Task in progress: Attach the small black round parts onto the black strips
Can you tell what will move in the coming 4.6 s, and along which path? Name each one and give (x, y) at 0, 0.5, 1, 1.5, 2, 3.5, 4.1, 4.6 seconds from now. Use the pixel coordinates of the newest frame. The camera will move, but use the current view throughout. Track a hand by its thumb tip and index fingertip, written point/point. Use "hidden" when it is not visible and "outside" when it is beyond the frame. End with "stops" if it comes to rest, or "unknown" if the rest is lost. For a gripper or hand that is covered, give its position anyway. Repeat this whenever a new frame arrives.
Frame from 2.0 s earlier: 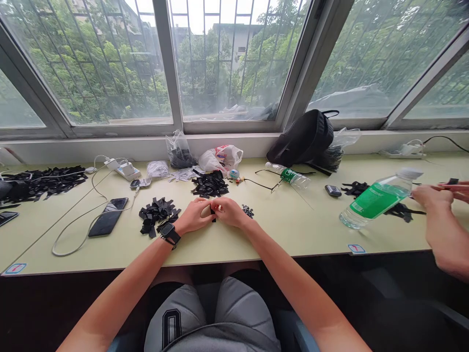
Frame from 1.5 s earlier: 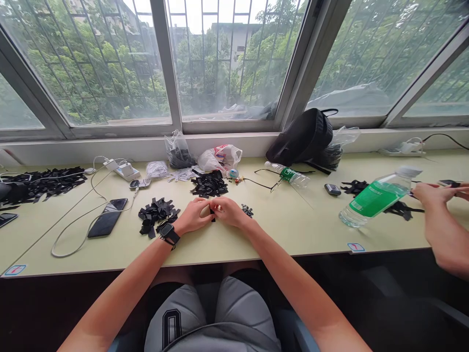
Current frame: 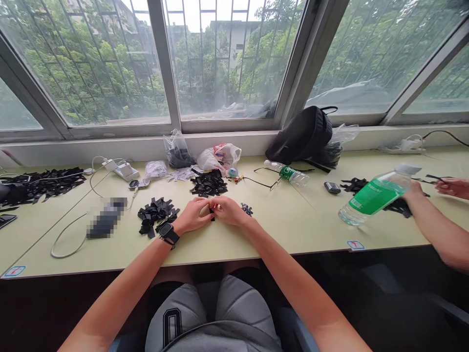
black strip: (212, 214) (212, 214) (212, 213) (212, 212) (212, 213) (212, 215) (211, 208) (210, 202)
left hand: (214, 215)/(215, 210) (214, 215)/(217, 207) (214, 216)/(217, 208) (214, 217)/(214, 193) (213, 216)/(213, 194) (211, 216)/(214, 198) (210, 209)/(214, 200) (212, 206)/(211, 196)
right hand: (217, 211)/(213, 212) (217, 211)/(213, 213) (218, 208)/(211, 210) (217, 203)/(211, 203) (217, 209)/(209, 208) (211, 211)/(213, 215) (216, 211)/(206, 207) (213, 207)/(210, 201)

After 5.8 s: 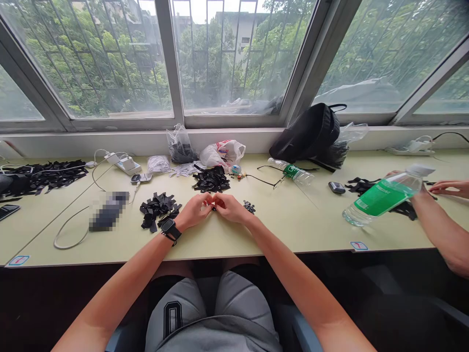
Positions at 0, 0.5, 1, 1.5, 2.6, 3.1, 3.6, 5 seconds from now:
black strip: (214, 206) (213, 206) (214, 205) (214, 201) (212, 193) hidden hidden hidden
left hand: (212, 205)/(214, 206) (212, 207)/(213, 208) (212, 205)/(213, 205) (214, 205)/(215, 204) (210, 198)/(211, 196) (188, 204)/(193, 199) (175, 209)/(180, 208) (209, 193)/(208, 197)
right hand: (217, 208)/(215, 207) (219, 208)/(215, 208) (217, 207)/(212, 204) (215, 204)/(212, 199) (217, 199)/(213, 192) (221, 204)/(218, 204) (222, 204)/(219, 206) (243, 198)/(238, 199)

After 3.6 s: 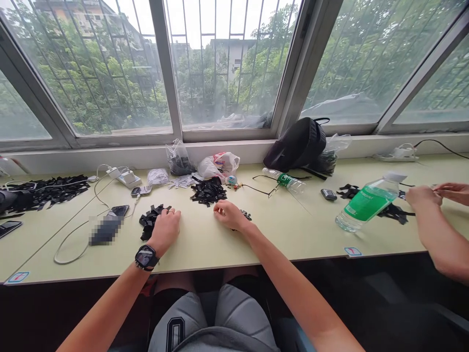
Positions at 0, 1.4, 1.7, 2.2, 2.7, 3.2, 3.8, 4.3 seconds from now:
black strip: hidden (200, 210) (197, 209) (198, 207) (197, 211) (203, 213) (211, 210) (213, 217)
small black round part: hidden hidden hidden hidden (237, 211) (214, 217) stops
left hand: (173, 220)/(178, 219) (205, 203)/(206, 206) (202, 202)/(202, 199) (203, 205)/(202, 201) (204, 203)/(203, 206) (209, 208)/(208, 214) (213, 211)/(210, 219) (213, 216)/(208, 223)
right hand: (219, 213)/(216, 215) (239, 207)/(234, 208) (240, 212)/(238, 213) (238, 213)/(238, 213) (238, 209)/(239, 210) (215, 209)/(213, 207) (214, 209)/(218, 211) (218, 214)/(220, 216)

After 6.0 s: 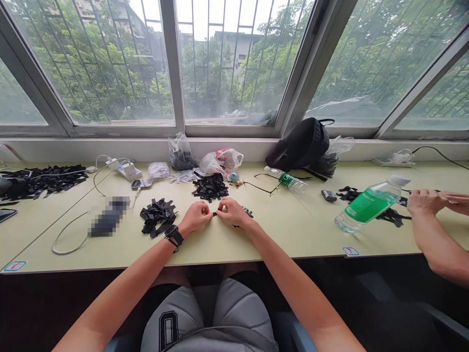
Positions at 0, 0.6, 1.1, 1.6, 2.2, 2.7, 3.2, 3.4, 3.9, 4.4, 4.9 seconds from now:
small black round part: hidden hidden hidden hidden (229, 215) (214, 205) (213, 207) hidden hidden hidden hidden
left hand: (212, 214)/(207, 219) (211, 215)/(207, 219) (213, 206)/(207, 212) (211, 205)/(203, 209) (213, 207)/(205, 208) (214, 208)/(206, 208) (214, 209)/(207, 208) (214, 210)/(206, 210) (215, 211)/(204, 212) (213, 205)/(214, 203) (212, 206)/(212, 204)
right hand: (220, 213)/(222, 214) (219, 213)/(222, 214) (216, 206)/(220, 208) (232, 220)/(232, 219) (229, 216)/(230, 217) (214, 207)/(215, 207) (212, 209)/(213, 210) (212, 211)/(213, 211) (211, 213)/(213, 213) (215, 205)/(216, 205) (213, 210)/(213, 206)

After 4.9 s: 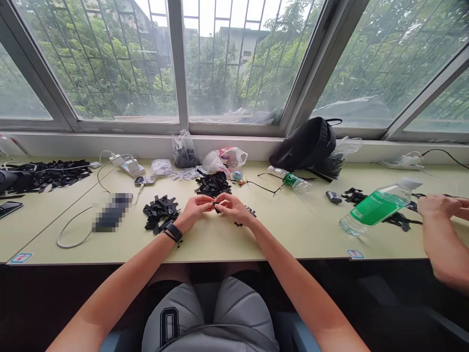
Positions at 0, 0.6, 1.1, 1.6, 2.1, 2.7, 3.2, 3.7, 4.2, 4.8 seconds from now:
black strip: (217, 207) (207, 188) hidden hidden hidden hidden hidden hidden hidden hidden
black strip: hidden hidden (175, 233) hidden hidden (213, 206) (205, 201) (202, 201) (205, 201) (206, 197)
small black round part: hidden hidden hidden hidden hidden hidden hidden hidden (240, 211) (215, 207)
left hand: (215, 205)/(215, 203) (210, 194)/(207, 187) unknown
right hand: (216, 208)/(216, 205) (220, 203)/(217, 194) (221, 202)/(220, 202) (222, 202)/(221, 203) (226, 198)/(224, 200) (231, 190)/(228, 194) (242, 213)/(241, 214) (242, 213)/(241, 216) (242, 212)/(242, 215) (217, 209)/(217, 211)

